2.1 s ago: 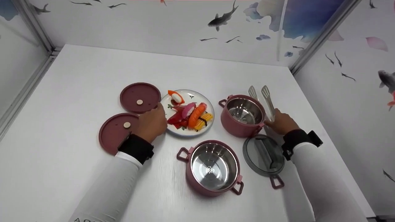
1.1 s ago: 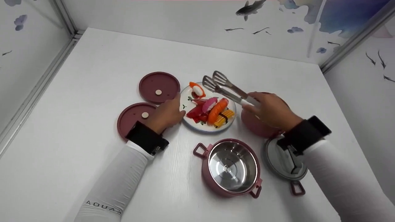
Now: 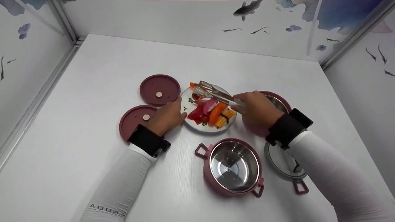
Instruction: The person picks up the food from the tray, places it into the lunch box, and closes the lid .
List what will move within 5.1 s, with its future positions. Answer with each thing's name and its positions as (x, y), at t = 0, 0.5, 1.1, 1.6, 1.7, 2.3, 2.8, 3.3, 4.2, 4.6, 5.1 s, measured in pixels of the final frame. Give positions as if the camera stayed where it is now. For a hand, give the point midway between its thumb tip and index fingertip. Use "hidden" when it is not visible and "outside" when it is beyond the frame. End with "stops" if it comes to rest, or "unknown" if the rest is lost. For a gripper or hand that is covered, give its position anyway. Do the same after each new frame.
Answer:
metal tongs: (222, 97) (252, 96) (292, 118) (289, 117) (287, 116) (270, 109) (247, 112) (242, 111) (241, 110) (243, 109) (285, 110)
orange and white shrimp sushi: (197, 89) (221, 79) (263, 103) (259, 102) (257, 101) stops
pink-purple sushi: (210, 106) (210, 106) (210, 106) (210, 106) (210, 106) (210, 106) (210, 106) (210, 106) (207, 105) (209, 102) (245, 91)
right hand: (233, 107) (263, 107) (306, 130) (299, 127) (297, 127) (282, 119) (256, 120) (249, 118) (250, 117) (255, 117) (295, 122)

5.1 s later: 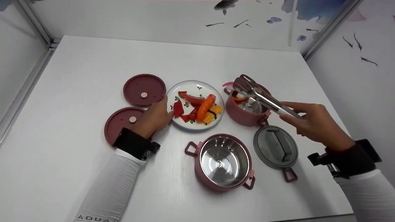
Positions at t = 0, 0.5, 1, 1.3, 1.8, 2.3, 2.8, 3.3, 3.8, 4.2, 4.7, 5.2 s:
metal tongs: (270, 101) (276, 111) (269, 107) (273, 105) (248, 112) (246, 111) (246, 108) (244, 101) (236, 98) (237, 100) (244, 100) (274, 92)
pink-purple sushi: (230, 86) (242, 98) (239, 96) hidden hidden hidden hidden hidden hidden hidden hidden hidden
orange salmon sushi: (206, 108) (206, 108) (206, 108) (206, 108) (206, 108) (206, 108) (206, 108) (206, 108) (203, 110) (203, 109) (204, 104) (229, 86)
right hand: (280, 112) (285, 118) (277, 115) (280, 112) (259, 118) (255, 116) (252, 112) (251, 102) (245, 96) (247, 101) (252, 99) (279, 96)

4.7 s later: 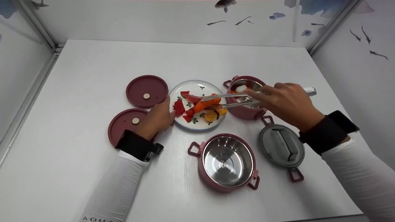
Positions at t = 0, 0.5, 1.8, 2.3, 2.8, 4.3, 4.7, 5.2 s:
metal tongs: (247, 99) (278, 90) (291, 97) (273, 92) (238, 106) (236, 105) (270, 98) (290, 105)
orange salmon sushi: (206, 104) (230, 85) (245, 95) (241, 96) stops
small red sushi: (191, 112) (191, 112) (191, 112) (191, 112) (191, 112) (195, 101) (227, 85) (250, 94)
right hand: (256, 98) (283, 94) (292, 99) (281, 95) (244, 111) (244, 109) (279, 102) (301, 110)

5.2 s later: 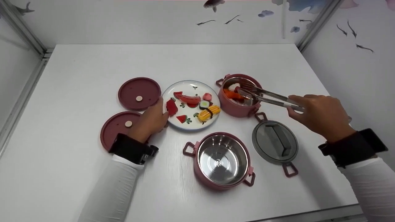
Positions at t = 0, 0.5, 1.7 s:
metal tongs: (281, 101) (283, 102) (221, 100)
small red sushi: (241, 92) (240, 100) hidden
right hand: (292, 105) (293, 107) (227, 105)

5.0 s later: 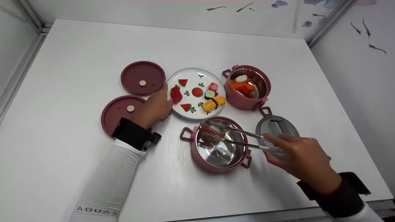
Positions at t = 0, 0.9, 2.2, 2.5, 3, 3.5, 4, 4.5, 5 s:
metal tongs: (254, 141) (259, 133) (252, 106) (253, 107) (256, 107) (269, 126) (260, 150) (259, 133) (247, 106)
yellow egg sushi: (214, 104) (214, 104) (213, 103) (212, 102) (212, 98) (219, 109) (209, 138) stops
right hand: (267, 145) (273, 136) (263, 110) (262, 111) (265, 112) (284, 132) (272, 152) (273, 137) (256, 111)

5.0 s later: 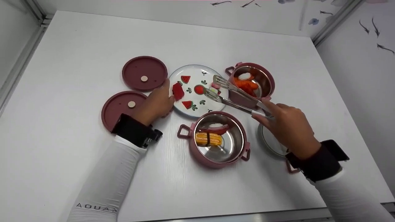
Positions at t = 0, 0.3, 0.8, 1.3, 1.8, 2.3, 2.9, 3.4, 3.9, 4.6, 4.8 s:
metal tongs: (250, 105) (250, 105) (250, 103) (250, 104) (249, 107) (259, 137) (263, 155) (262, 144) (251, 106) (246, 94) (246, 93)
cucumber maki roll: (214, 91) (214, 91) (213, 92) (212, 93) (208, 93) (209, 120) (212, 143) (210, 152) stops
right hand: (259, 111) (257, 112) (254, 109) (254, 111) (258, 114) (271, 142) (274, 159) (272, 148) (258, 112) (252, 101) (253, 101)

